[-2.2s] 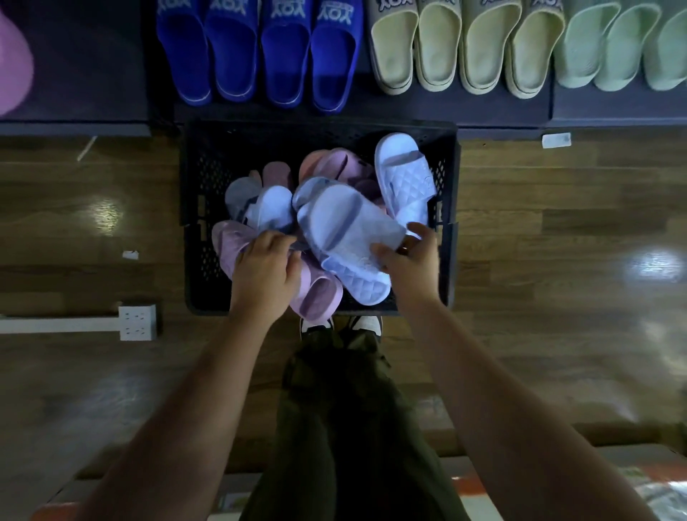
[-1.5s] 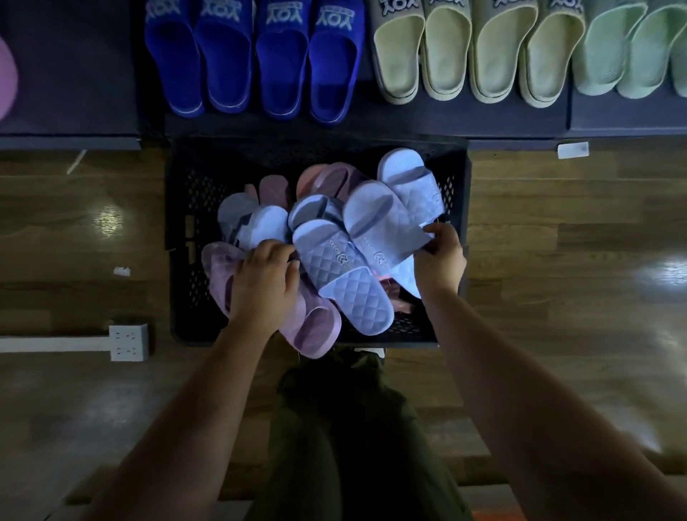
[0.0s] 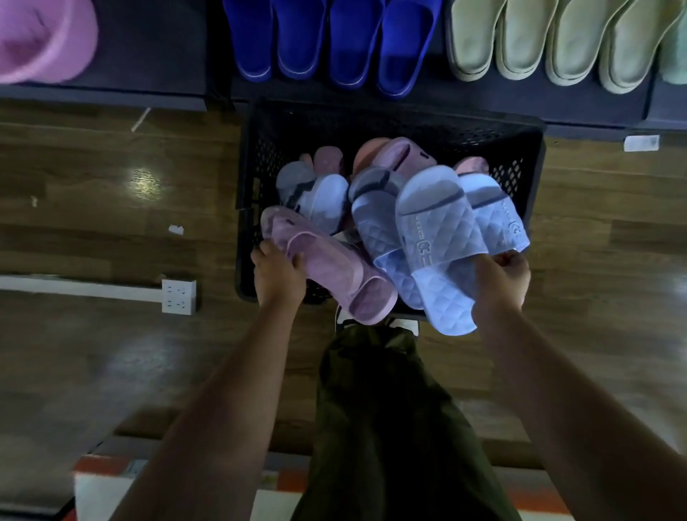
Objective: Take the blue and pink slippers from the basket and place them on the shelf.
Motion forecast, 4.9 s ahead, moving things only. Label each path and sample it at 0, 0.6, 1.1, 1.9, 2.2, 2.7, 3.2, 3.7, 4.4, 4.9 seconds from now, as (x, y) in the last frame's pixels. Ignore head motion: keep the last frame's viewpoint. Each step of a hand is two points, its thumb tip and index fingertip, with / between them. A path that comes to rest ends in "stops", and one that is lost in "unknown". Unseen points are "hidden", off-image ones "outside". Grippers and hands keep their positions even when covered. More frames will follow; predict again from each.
light blue quilted slipper pair: (459, 242) (461, 249) (456, 257) (454, 244) (461, 247) outside hidden hidden hidden hidden
lilac-pink quilted slipper pair: (327, 264) (324, 262) (334, 257) (328, 244) (330, 248) (457, 101) hidden hidden hidden hidden
left hand: (299, 252)/(271, 243) (283, 260)/(301, 235) (299, 254)/(286, 236) (354, 261)/(344, 264) (347, 257)/(340, 256) (575, 80)/(513, 112) unknown
right hand: (479, 258)/(488, 257) (477, 262)/(492, 266) (472, 273)/(487, 270) (471, 254)/(491, 251) (478, 255)/(500, 253) outside unknown

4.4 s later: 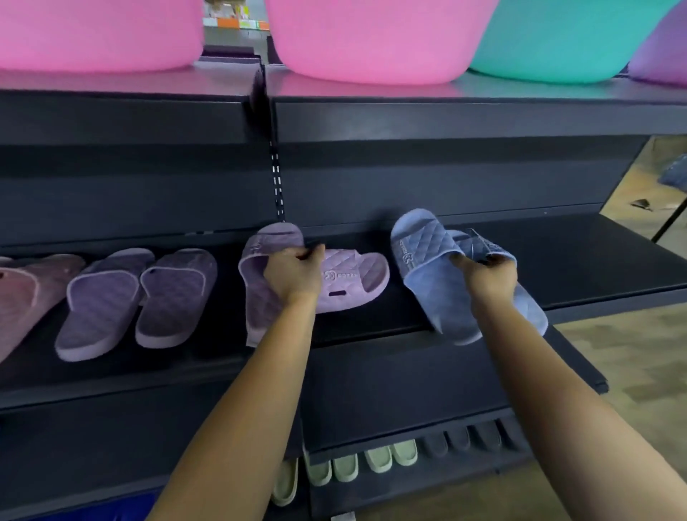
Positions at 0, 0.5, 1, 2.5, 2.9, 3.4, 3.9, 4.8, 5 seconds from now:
light blue quilted slipper pair: (459, 274) (452, 275) (460, 272) (460, 272) (460, 272) (460, 272) (450, 274) (420, 271) (411, 272)
lilac-pink quilted slipper pair: (306, 279) (315, 279) (316, 278) (293, 289) (287, 282) stops
left hand: (316, 240)/(316, 254) (328, 250)/(332, 256) (316, 256)/(306, 235) (291, 303)/(253, 279) (283, 298)/(247, 274) (354, 265)/(339, 253) (467, 288)/(423, 269) (428, 288)/(390, 255) (417, 290)/(374, 253)
right hand: (453, 253)/(461, 259) (451, 249)/(456, 261) (389, 258)/(390, 259) (336, 280)/(342, 263) (319, 288)/(329, 258) (414, 252)/(406, 245) (493, 276)/(494, 275) (452, 285)/(457, 269) (445, 286)/(450, 269)

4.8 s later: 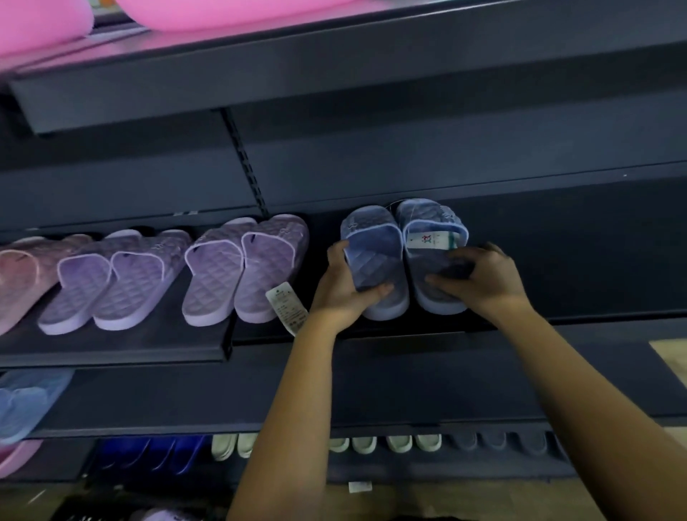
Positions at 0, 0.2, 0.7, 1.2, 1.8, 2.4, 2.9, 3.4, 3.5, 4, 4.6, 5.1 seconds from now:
light blue quilted slipper pair: (405, 258) (395, 259) (386, 259) (379, 252) (379, 252) hidden hidden hidden hidden hidden hidden hidden
left hand: (390, 285)/(352, 241) (377, 286)/(334, 239) (376, 281)/(331, 240) (321, 293)/(310, 267) outside outside outside outside outside outside outside outside
right hand: (428, 281)/(443, 260) (418, 282)/(434, 259) (412, 280)/(427, 265) (387, 281)/(384, 276) outside/(77, 504) outside outside outside outside outside outside outside

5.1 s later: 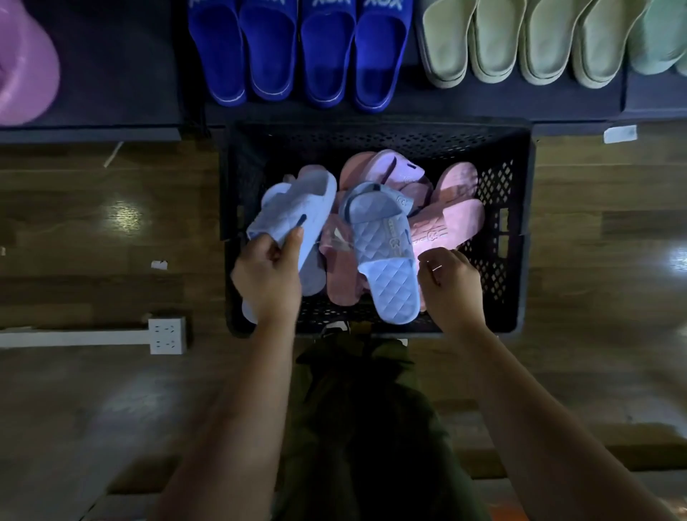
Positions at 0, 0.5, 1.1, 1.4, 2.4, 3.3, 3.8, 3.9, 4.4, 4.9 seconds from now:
periwinkle blue quilted slipper pair: (338, 247) (351, 247) (336, 246) (304, 247) (312, 267) (310, 252) hidden hidden hidden hidden
pink quilted slipper pair: (438, 231) (438, 231) (438, 231) (431, 249) (420, 257) (444, 265) outside hidden hidden hidden
left hand: (297, 228)/(288, 265) (324, 248)/(328, 258) (322, 254)/(320, 265) (285, 258)/(287, 263) (290, 280)/(295, 279) (276, 267)/(279, 272) unknown
right hand: (428, 263)/(422, 260) (436, 266)/(431, 261) (443, 253)/(445, 236) (453, 232)/(452, 226) (426, 261)/(423, 277) (466, 245)/(452, 269) unknown

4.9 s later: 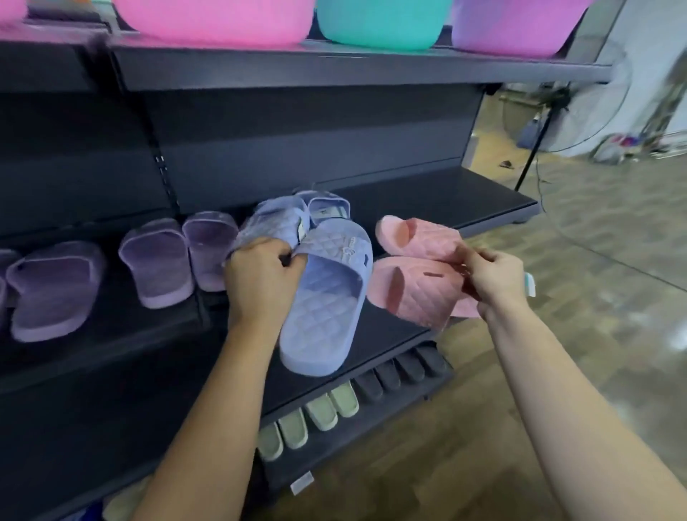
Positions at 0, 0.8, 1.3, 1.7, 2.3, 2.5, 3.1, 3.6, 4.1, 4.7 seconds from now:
periwinkle blue quilted slipper pair: (306, 279) (406, 206) (408, 210) (410, 210) (404, 215) (407, 213) (397, 209) (390, 207) stops
pink quilted slipper pair: (427, 271) (477, 175) (480, 171) (491, 172) (491, 172) (491, 172) (491, 172) (491, 172) (480, 180) (454, 194)
left hand: (295, 257)/(280, 276) (407, 181)/(403, 193) (405, 193)/(410, 197) (411, 196)/(404, 200) (382, 202)/(365, 193) (376, 197)/(369, 206) (399, 209)/(359, 194) (421, 179)/(396, 175) (470, 193)/(444, 177) (443, 166)/(435, 159)
right hand: (452, 243)/(452, 259) (480, 159)/(480, 160) (475, 157)/(472, 160) (473, 165)/(464, 168) (448, 182)/(443, 184) (439, 193)/(431, 184) (416, 205)/(418, 183) (443, 163)/(437, 158) (490, 163)/(480, 159) (480, 167)/(475, 166)

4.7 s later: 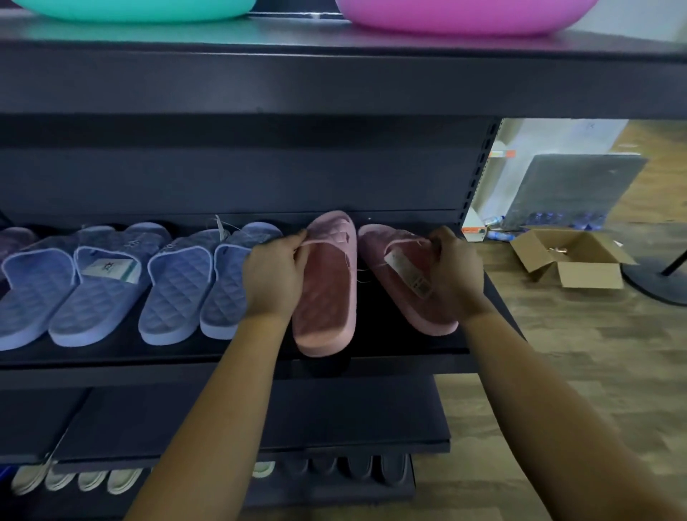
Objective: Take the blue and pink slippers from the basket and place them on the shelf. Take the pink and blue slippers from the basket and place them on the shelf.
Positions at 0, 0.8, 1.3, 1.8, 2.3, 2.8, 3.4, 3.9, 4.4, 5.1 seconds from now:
pink quilted slipper pair: (367, 279) (368, 283) (353, 274) (353, 274) hidden hidden hidden hidden hidden hidden
left hand: (305, 239)/(304, 222) (341, 269)/(311, 234) (310, 261)/(300, 240) outside unknown
right hand: (435, 244)/(432, 240) (419, 268)/(422, 257) (382, 258)/(378, 240) outside outside outside outside outside outside outside

